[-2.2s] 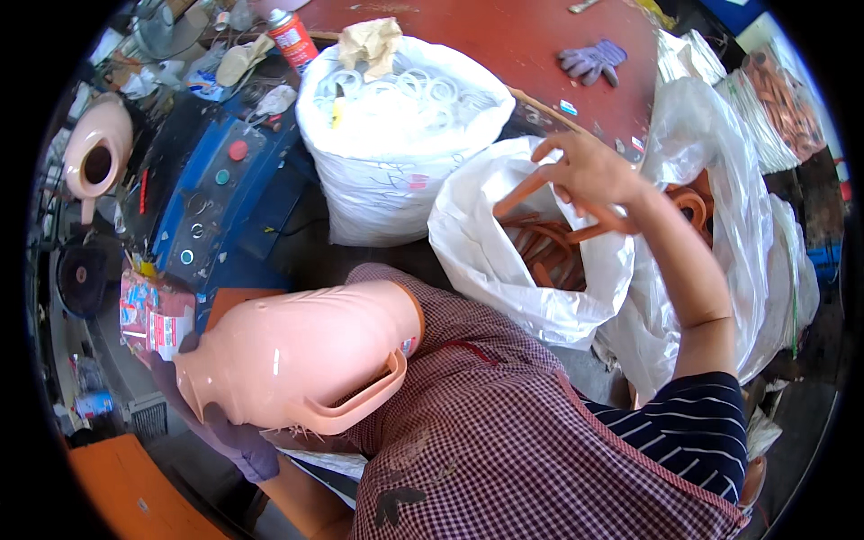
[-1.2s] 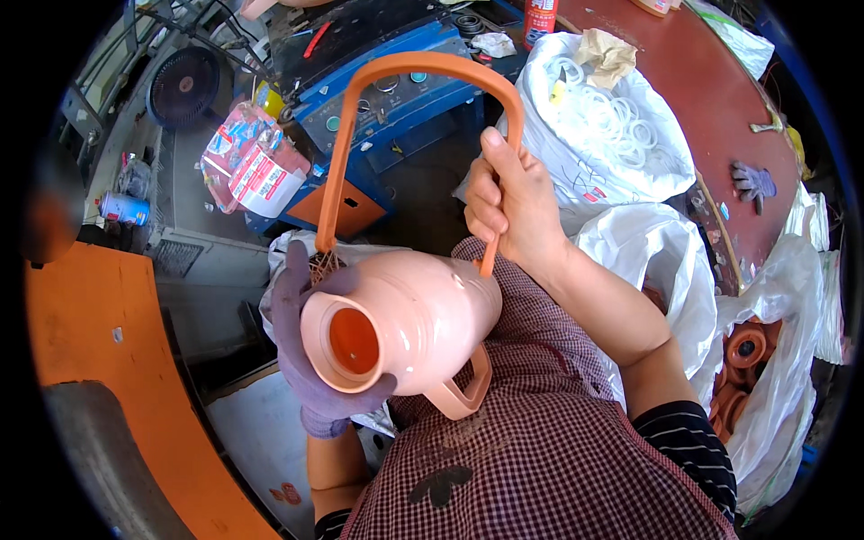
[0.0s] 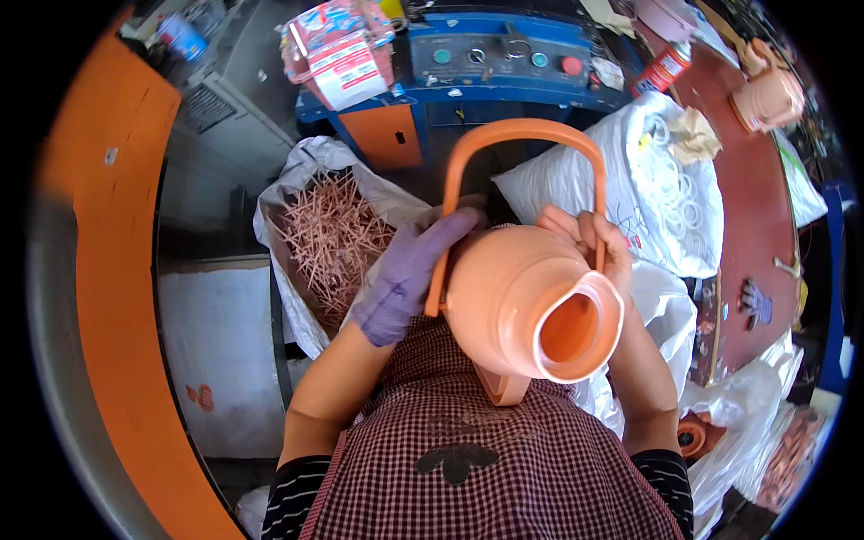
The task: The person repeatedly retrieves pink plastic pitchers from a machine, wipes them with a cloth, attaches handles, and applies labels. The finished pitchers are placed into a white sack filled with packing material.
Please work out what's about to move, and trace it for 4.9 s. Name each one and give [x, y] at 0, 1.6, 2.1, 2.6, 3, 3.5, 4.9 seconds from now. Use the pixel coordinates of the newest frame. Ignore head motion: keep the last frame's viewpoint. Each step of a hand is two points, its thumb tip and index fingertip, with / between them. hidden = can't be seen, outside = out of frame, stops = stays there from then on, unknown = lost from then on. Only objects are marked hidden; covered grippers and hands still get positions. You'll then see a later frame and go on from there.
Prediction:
pink plastic pitcher with orange base: [527, 304] hidden [761, 100] stops
white sack of pink plastic scraps: [331, 243] [331, 243] [331, 243] [330, 235] [312, 208] [317, 214] [337, 224]
left hand: [454, 209]/[463, 196] [412, 244]/[410, 239] [349, 314]/[335, 313] [350, 250]/[350, 229] [323, 203]/[318, 181] [389, 241]/[374, 227] [344, 219]/[326, 204]

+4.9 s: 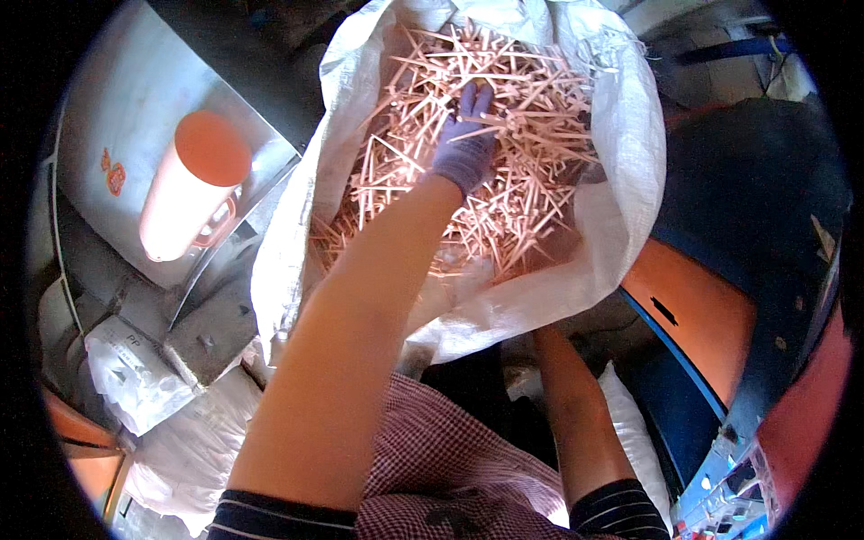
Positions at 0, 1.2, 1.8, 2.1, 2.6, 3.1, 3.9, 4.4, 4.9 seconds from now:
pink plastic pitcher: [193, 185] [196, 170] outside outside outside [511, 536] outside outside outside
white sack of pink plastic scraps: [473, 169] [471, 448] stops
left hand: [487, 164]/[496, 117] [215, 162]/[199, 148] outside outside [406, 526]/[432, 534] [414, 527]/[437, 536] outside outside outside
right hand: [515, 289]/[521, 276] [573, 539]/[587, 539] outside outside [570, 538]/[570, 515] outside outside outside outside

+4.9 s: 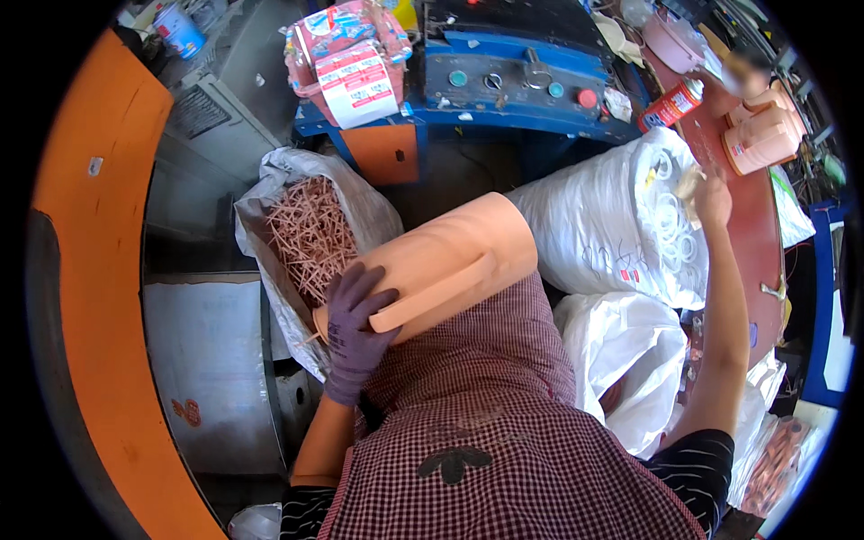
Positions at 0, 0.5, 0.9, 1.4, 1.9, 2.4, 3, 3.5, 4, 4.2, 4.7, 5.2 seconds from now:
pink plastic pitcher: [435, 267] [415, 260] [404, 252] [406, 256] [430, 259] [431, 257] [450, 267] [465, 265] [486, 257] [485, 249] [499, 254] [494, 270]
small red and white sticker: hidden hidden hidden [418, 123] [493, 228] [492, 228] [471, 161] [483, 161] [508, 155] [519, 152] [545, 176] hidden
thin pink plastic sprue: [311, 339] [307, 343] [302, 352] [312, 357] [324, 363] [327, 365] hidden hidden hidden hidden hidden hidden
left hand: [398, 317]/[392, 294] [379, 310]/[370, 287] [362, 304]/[349, 286] [366, 317]/[353, 298] [390, 327]/[385, 306] [397, 330]/[390, 308] [334, 266]/[343, 263] [363, 293]/[362, 278] [364, 252]/[373, 245] [372, 269]/[368, 252] [381, 295]/[370, 278] [292, 225]/[326, 202]
right hand: [703, 179]/[704, 167] [369, 83]/[361, 68] [368, 86]/[362, 75] [436, 141]/[441, 131] [499, 224]/[509, 223] [487, 228]/[506, 218] [551, 188]/[518, 206] [528, 206]/[542, 213] [611, 198]/[599, 181] [564, 212]/[572, 196] [592, 181]/[561, 204] [533, 384]/[532, 365]

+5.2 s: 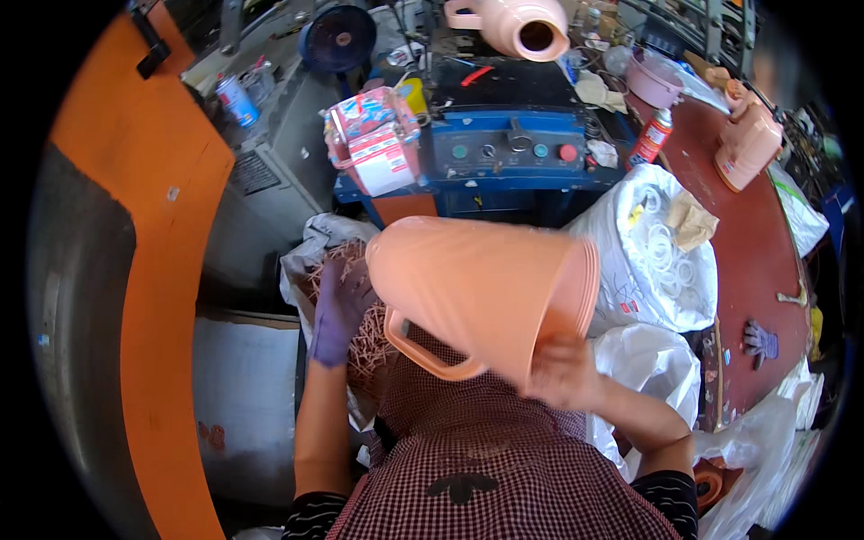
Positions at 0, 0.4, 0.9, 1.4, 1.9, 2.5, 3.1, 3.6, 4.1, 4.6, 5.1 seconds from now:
pink plastic pitcher: [479, 290] [416, 297] [388, 349] [362, 336] [379, 258] [488, 293] [479, 306] [446, 292] [401, 299] [405, 27] [518, 7]
pink plastic pitcher: [520, 24] [520, 24] [520, 24] [520, 24] [520, 24] [520, 24] [520, 24] [520, 24] [517, 7] [638, 271] [609, 342]
translucent white ring: hidden hidden hidden hidden hidden [539, 286] [511, 323] [442, 301] hidden hidden hidden
thin pink plastic sprue: hidden [295, 185] [389, 289] hidden hidden hidden hidden hidden hidden hidden hidden
left hand: [332, 264]/[360, 252] [283, 226]/[337, 180] [403, 369]/[408, 253] [290, 288]/[288, 241] [360, 277]/[282, 186] [519, 330]/[476, 239] [534, 350]/[516, 282] [478, 332]/[434, 259] [409, 330]/[355, 250] [374, 70]/[189, 59] [527, 56]/[541, 24]
right hand: [519, 388]/[516, 369] [523, 367]/[510, 356] [390, 369]/[378, 345] [533, 322]/[516, 306] [650, 223]/[642, 214] [532, 328]/[525, 292] [518, 341]/[514, 332] [575, 200]/[578, 160] [528, 56]/[538, 11] [653, 324]/[682, 251] [601, 331]/[632, 283]

